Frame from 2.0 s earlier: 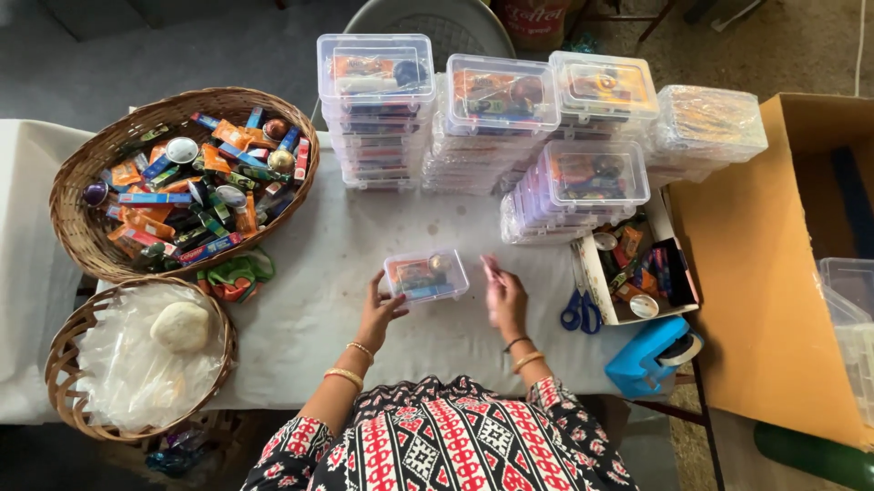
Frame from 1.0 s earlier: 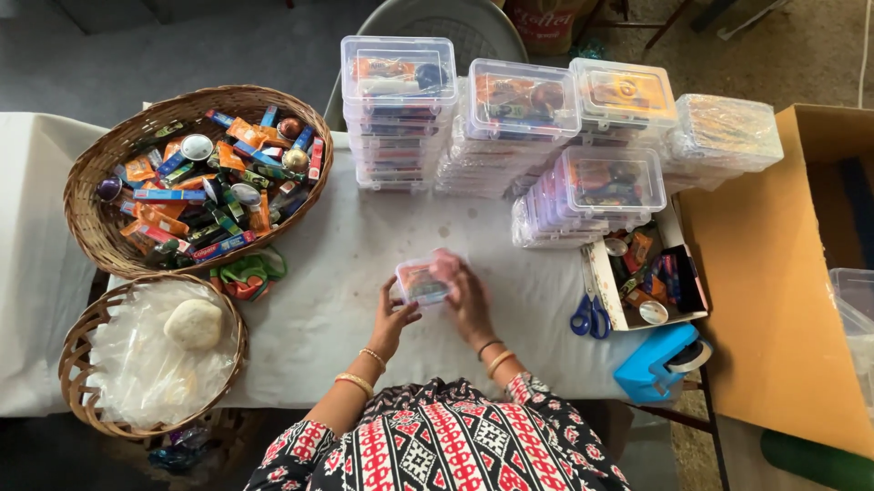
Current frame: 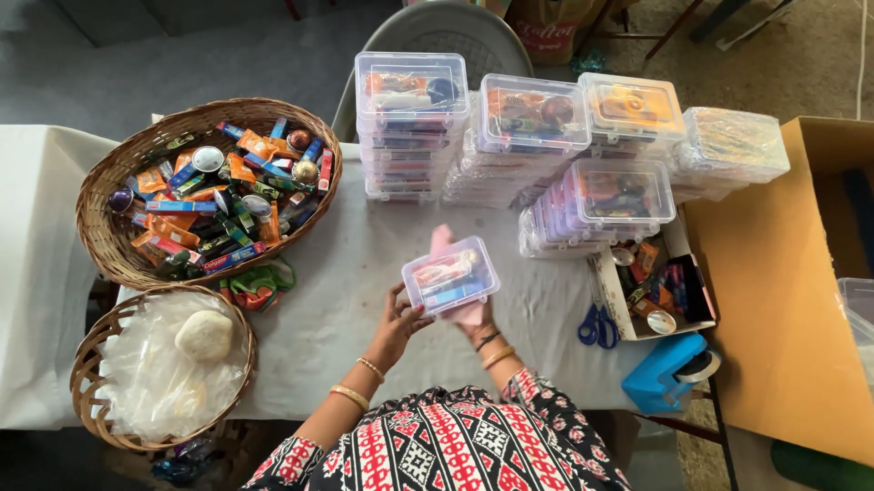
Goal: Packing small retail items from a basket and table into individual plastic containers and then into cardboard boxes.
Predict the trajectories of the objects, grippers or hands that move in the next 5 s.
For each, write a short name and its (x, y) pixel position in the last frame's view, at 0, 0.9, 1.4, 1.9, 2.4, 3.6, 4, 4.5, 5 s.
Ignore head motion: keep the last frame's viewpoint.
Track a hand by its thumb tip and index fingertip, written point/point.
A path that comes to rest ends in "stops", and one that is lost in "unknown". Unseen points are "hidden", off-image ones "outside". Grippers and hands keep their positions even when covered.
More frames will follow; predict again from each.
clear plastic container filled with sweets: (451, 276) (413, 288) (412, 288) (414, 286) (410, 286) (396, 263) (395, 265) (408, 276) (431, 273)
pink cloth: (457, 297) (488, 301) stops
left hand: (421, 307)/(409, 282) (392, 312)/(371, 289) (403, 322)/(392, 286) (403, 322)/(392, 285) (398, 322)/(392, 285) (372, 277)/(350, 246) (369, 282)/(349, 249) (375, 286)/(371, 257) (399, 286)/(386, 253)
right hand: (483, 265)/(449, 252) (450, 290)/(453, 279) (445, 291)/(449, 281) (446, 295)/(451, 288) (436, 308)/(439, 286) (442, 268)/(443, 248) (443, 271)/(440, 246) (446, 295)/(446, 269) (476, 293)/(479, 263)

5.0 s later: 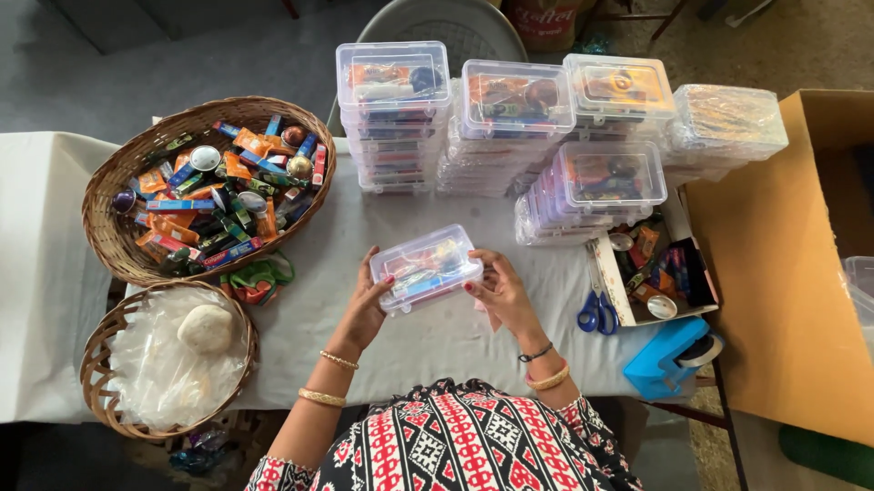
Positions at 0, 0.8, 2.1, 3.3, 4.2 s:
clear plastic container filled with sweets: (426, 267) (461, 258) (615, 179) (646, 179) (646, 179)
pink cloth: (486, 311) (486, 311) (486, 311) (486, 311) (431, 324)
left hand: (391, 281)/(378, 248) (426, 276)/(411, 240) (601, 190)/(573, 145) (385, 328)/(383, 325) (203, 213)/(181, 185)
right hand: (467, 286)/(469, 256) (506, 281)/(514, 249) (587, 303)/(592, 296) (498, 301)/(507, 280) (448, 314)/(444, 316)

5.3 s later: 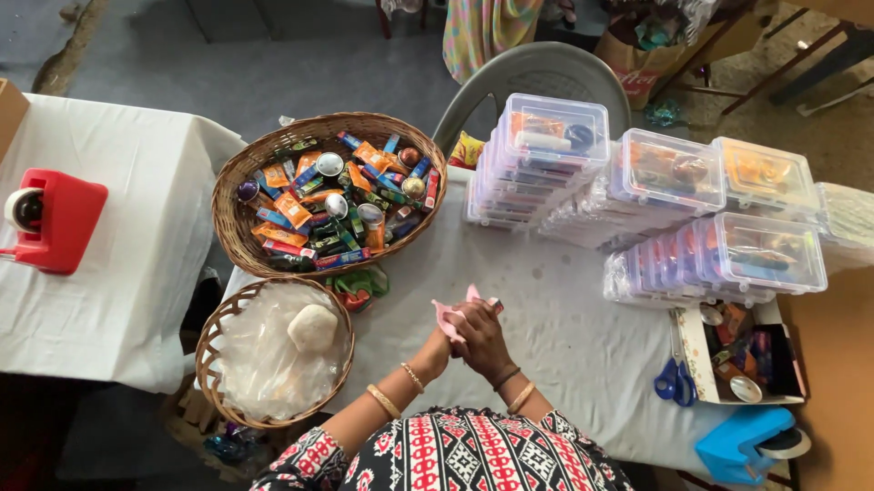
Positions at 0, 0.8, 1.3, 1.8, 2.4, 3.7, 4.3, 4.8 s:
pink cloth: (453, 314) (482, 285) (492, 351) (545, 348) (543, 348) (466, 312) (488, 346) (527, 364)
small blue toothpaste-style box: (489, 306) (512, 290) (492, 304) (461, 284) (453, 289) stops
green foil dome chocolate: hidden hidden (335, 208) (335, 208) (335, 208) (474, 333) (481, 353) (422, 286)
left hand: (456, 296)/(483, 303) (500, 308)/(503, 284) (494, 311)/(488, 314) (460, 301)/(452, 289) (376, 224)/(378, 195) (476, 335)/(477, 325) (488, 351)/(485, 341) (427, 302)/(431, 288)
right hand: (448, 336)/(446, 315) (514, 299)/(480, 287) (502, 319)/(487, 328) (539, 356)/(550, 338) (537, 363)/(547, 345) (480, 315)/(469, 315) (494, 325)/(486, 340) (539, 350)/(534, 359)

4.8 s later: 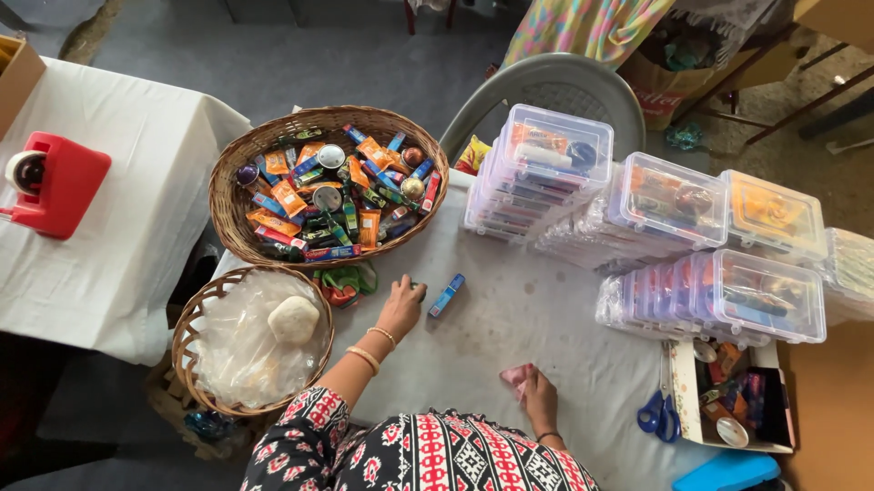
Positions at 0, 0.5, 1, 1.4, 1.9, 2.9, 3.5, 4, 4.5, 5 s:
pink cloth: (515, 378) (512, 376) (520, 376) (467, 337) (463, 350) (475, 356) (509, 363) (520, 376) (515, 372) (508, 371)
small orange packet: (369, 229) (368, 216) (368, 219) (453, 345) (460, 383) (484, 331) (477, 319) (465, 314) stops
left hand: (419, 305)/(424, 291) (374, 235)/(374, 222) (365, 222)/(361, 214) (442, 309)/(463, 309) (471, 351)/(473, 375) (481, 344)/(475, 328) (480, 322)/(469, 306) (435, 294)/(440, 280) (427, 216)/(426, 197) (347, 223)/(362, 209)
right hand: (529, 365)/(523, 373) (524, 364)/(522, 371) (542, 366)/(524, 364) (470, 348)/(464, 325) (463, 367)/(467, 348) (493, 344)/(473, 337) (509, 356)/(514, 346) (522, 366)/(527, 362) (512, 373)/(524, 360) (505, 384)/(514, 368)

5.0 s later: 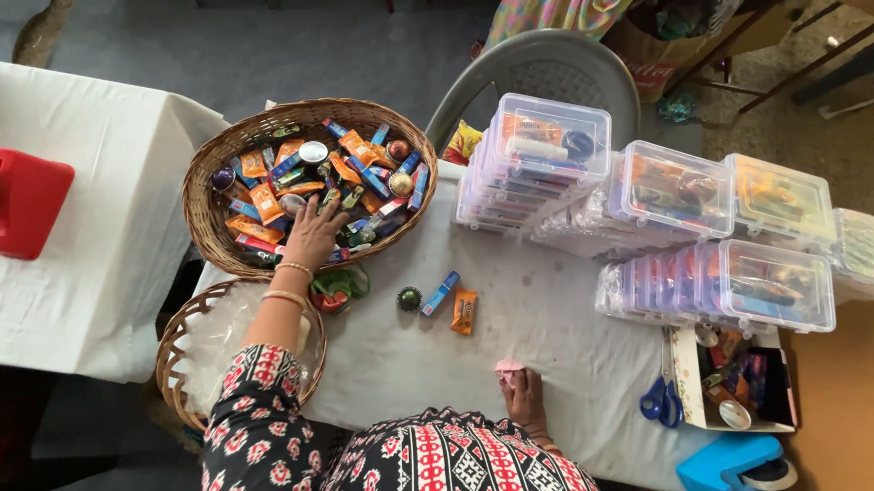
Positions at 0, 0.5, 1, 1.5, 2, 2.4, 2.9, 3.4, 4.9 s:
left hand: (333, 227)/(349, 211) (403, 215)/(410, 184) (345, 224)/(351, 207) (359, 197)/(362, 186) (366, 197)/(369, 191) (384, 195)/(379, 181) (353, 181)/(350, 175) (385, 203)/(388, 190) (355, 190)/(325, 168)

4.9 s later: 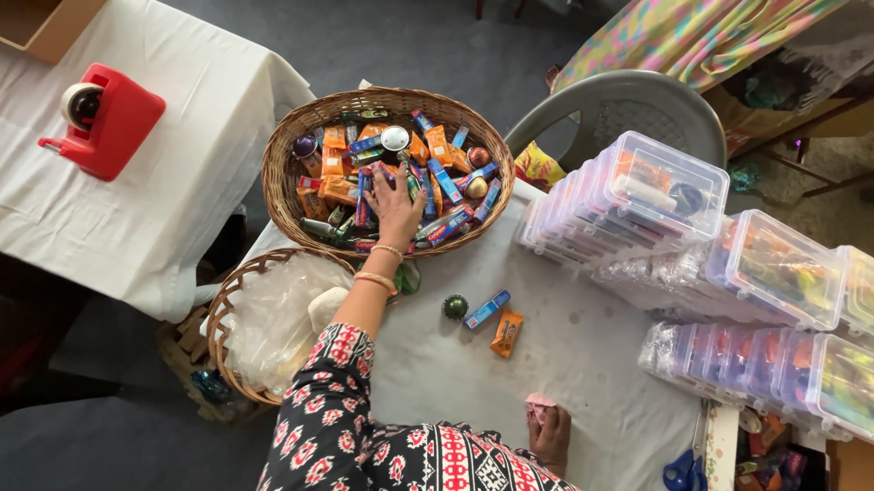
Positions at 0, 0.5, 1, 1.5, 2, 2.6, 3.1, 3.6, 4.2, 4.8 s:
pink cloth: (539, 404) (538, 405) (536, 410) (535, 410) (535, 409) (536, 406) (536, 406) (535, 404) (537, 405) (549, 420)
gold foil dome chocolate with white base: (395, 138) (395, 138) (391, 143) (427, 160) stops
left hand: (424, 193)/(400, 165) (369, 191)/(366, 164) (399, 156)/(391, 129) (457, 184)/(461, 174) (376, 162)/(369, 138) (338, 167)/(334, 160) (359, 177)/(354, 169) (383, 218)/(370, 195) (378, 216)/(368, 188) (468, 381)/(471, 353)
right hand: (531, 414)/(545, 405) (530, 416)/(544, 405) (530, 422)/(542, 413) (530, 423)/(542, 410) (530, 422)/(542, 408) (529, 420)/(542, 408) (530, 419)/(543, 409) (527, 416)/(541, 405) (530, 416)/(544, 408) (546, 432)/(557, 423)

